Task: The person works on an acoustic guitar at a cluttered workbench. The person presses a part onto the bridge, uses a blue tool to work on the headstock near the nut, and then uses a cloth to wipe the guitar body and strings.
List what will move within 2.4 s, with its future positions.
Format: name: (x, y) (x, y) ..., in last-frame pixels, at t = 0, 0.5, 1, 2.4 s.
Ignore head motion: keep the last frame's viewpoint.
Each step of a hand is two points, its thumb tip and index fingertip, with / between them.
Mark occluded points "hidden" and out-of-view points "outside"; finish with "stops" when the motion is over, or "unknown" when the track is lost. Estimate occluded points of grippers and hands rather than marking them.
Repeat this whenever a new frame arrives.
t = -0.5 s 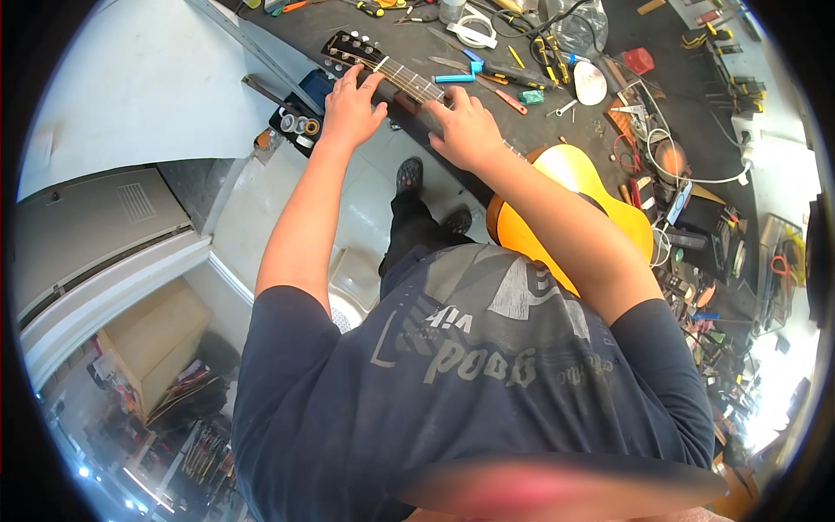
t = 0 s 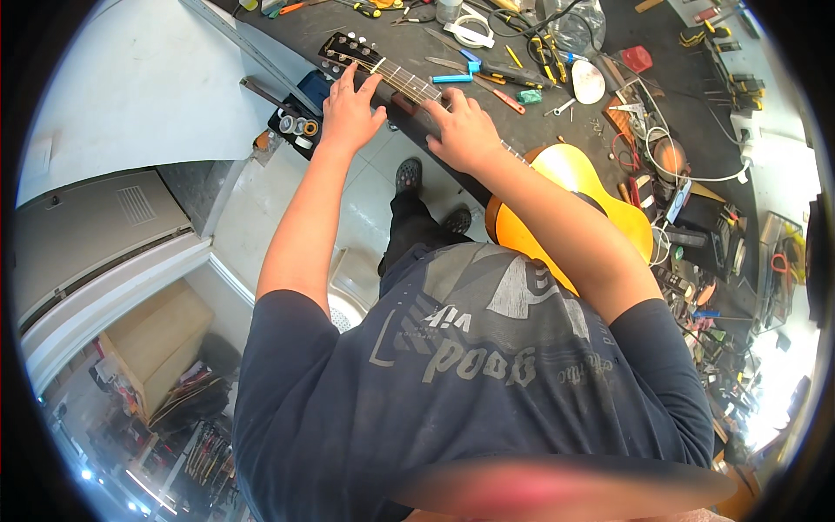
left hand: (381, 105)/(378, 70) (384, 105)/(383, 68) (378, 107)/(381, 68) (386, 99)/(386, 99)
right hand: (436, 135)/(427, 103) (435, 133)/(431, 100) (435, 132)/(434, 99) (561, 219)/(572, 214)

